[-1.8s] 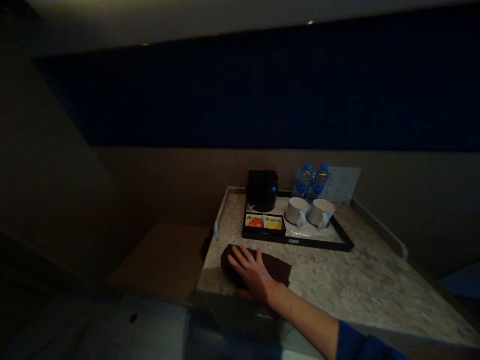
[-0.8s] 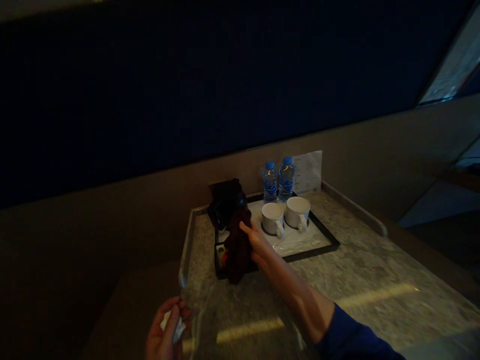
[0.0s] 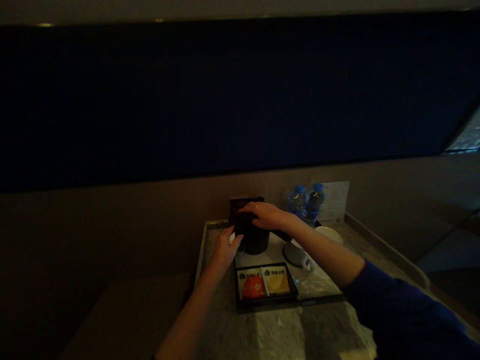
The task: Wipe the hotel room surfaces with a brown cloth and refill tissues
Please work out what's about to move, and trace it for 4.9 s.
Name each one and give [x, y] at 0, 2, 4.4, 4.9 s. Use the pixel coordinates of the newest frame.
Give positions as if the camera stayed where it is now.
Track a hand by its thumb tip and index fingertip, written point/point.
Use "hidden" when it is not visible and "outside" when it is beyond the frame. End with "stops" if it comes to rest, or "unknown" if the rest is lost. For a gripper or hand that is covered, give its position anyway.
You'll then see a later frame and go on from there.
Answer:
brown cloth: [251, 215] [209, 328] outside outside
right hand: [254, 218]/[238, 210] [202, 354]/[200, 318] outside outside

